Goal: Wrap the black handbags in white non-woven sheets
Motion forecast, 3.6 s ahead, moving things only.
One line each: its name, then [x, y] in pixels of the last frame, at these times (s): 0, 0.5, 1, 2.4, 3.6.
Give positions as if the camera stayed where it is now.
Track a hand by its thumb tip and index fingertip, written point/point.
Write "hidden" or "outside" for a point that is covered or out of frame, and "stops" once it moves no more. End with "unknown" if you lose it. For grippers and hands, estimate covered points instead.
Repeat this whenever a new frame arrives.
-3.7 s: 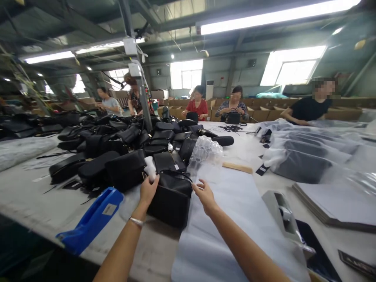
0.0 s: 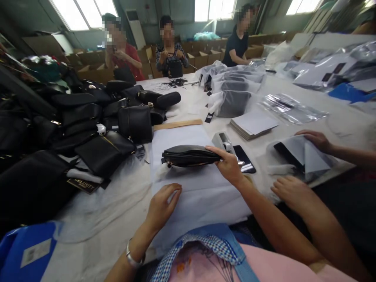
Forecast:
black handbag with gold zipper: [191, 156] [204, 132] [200, 148] [188, 169] [188, 169]
white non-woven sheet: [194, 184] [198, 187] [206, 200] [198, 196] [198, 196]
left hand: [179, 193]/[181, 189] [193, 177]/[190, 163] [189, 203]/[193, 203] [157, 190]/[146, 176] [145, 191]/[123, 184]
right hand: [215, 158]/[206, 147] [224, 140]/[226, 129] [225, 152]/[222, 139] [212, 171]/[203, 170] [211, 177]/[212, 166]

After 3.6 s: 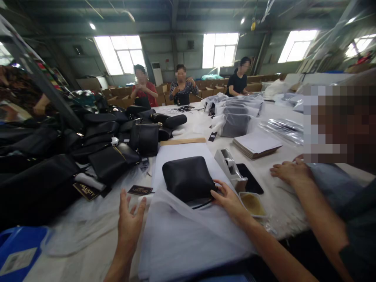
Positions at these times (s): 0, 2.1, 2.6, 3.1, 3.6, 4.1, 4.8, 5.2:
black handbag with gold zipper: [189, 181] [190, 191] [188, 187] [187, 187] [186, 189] stops
white non-woven sheet: [194, 208] [194, 208] [194, 208] [194, 208] [194, 208] [194, 208] [193, 192] [190, 190]
left hand: [143, 199]/[123, 190] [181, 233]/[184, 218] [188, 206]/[188, 187] [190, 206]/[189, 189] [190, 207]/[190, 190] [186, 206]/[189, 190] [193, 208]/[190, 192] [188, 209]/[189, 190]
right hand: [212, 191]/[213, 181] [213, 200]/[215, 187] [211, 198]/[212, 186] [249, 214]/[251, 201] [287, 195]/[265, 189] [214, 158]/[215, 161] [189, 152]/[189, 152] [188, 146]/[187, 147]

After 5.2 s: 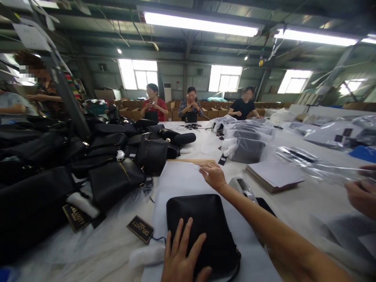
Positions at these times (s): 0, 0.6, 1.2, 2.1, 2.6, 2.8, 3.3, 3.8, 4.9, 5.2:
black handbag with gold zipper: [200, 233] [207, 251] [210, 262] [207, 242] [205, 243] [205, 242] [200, 244] [209, 236] [206, 232] [204, 237]
white non-woven sheet: [200, 227] [201, 233] [203, 250] [206, 263] [209, 263] [202, 257] [196, 240] [201, 229] [196, 224] [196, 231]
left hand: [201, 262]/[204, 234] [179, 211]/[186, 210] [194, 250]/[195, 235] [201, 264]/[203, 235] [206, 274]/[203, 234] outside/[205, 237] [185, 257]/[195, 229] [178, 229]/[188, 215] [203, 241]/[209, 225] [204, 241]/[208, 223]
right hand: [201, 171]/[199, 171] [222, 221]/[216, 208] [223, 245]/[208, 238] outside outside outside [221, 221]/[217, 221] [207, 208]/[205, 207] [206, 207]/[207, 204] [255, 203]/[252, 197]

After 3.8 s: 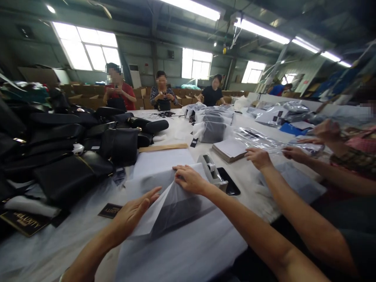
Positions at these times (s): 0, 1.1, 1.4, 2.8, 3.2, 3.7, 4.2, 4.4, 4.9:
piece of clear tape: hidden hidden hidden [227, 190] [235, 185] [191, 180] [179, 176] stops
left hand: [147, 199]/[157, 189] [172, 205]/[177, 193] stops
right hand: [176, 181]/[174, 180] [175, 180]/[176, 178] [212, 169]/[211, 166] [231, 188]/[229, 190] [246, 187]/[236, 183] [193, 182]/[195, 181] [180, 179]/[182, 171] [190, 161]/[191, 156] [219, 175]/[218, 178]

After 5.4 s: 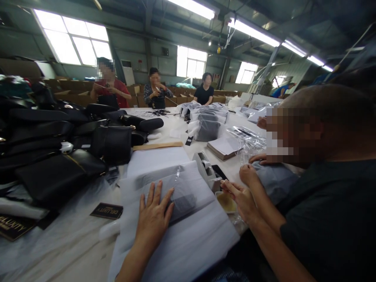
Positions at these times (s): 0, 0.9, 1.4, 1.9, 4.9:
black handbag with gold zipper: [166, 195] [162, 198] [150, 203] [149, 202] [204, 118]
white non-woven sheet: [166, 197] [161, 199] [149, 203] [148, 202] [204, 119]
piece of clear tape: [219, 183] [219, 177] [159, 181] [148, 177] hidden
left hand: [170, 202]/[173, 188] [161, 198]/[161, 181] [146, 195]/[141, 178] [147, 196]/[137, 178] [194, 125]/[192, 119]
right hand: [225, 183]/[222, 183] [228, 179]/[218, 176] [161, 185]/[164, 183] [151, 187]/[151, 171] [213, 126]/[213, 125]

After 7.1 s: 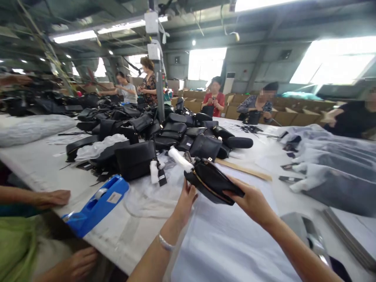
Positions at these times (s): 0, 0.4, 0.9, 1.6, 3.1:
black handbag with gold zipper: [213, 183] [249, 216] [253, 228] [246, 215] [251, 218]
left hand: [192, 186]/[189, 175] [195, 197]/[197, 188] [204, 205]/[203, 197] [192, 200]/[191, 194] [236, 238]/[246, 224]
right hand: [227, 191]/[222, 176] [277, 241]/[258, 225] [270, 257]/[253, 251] [263, 241]/[246, 228] outside

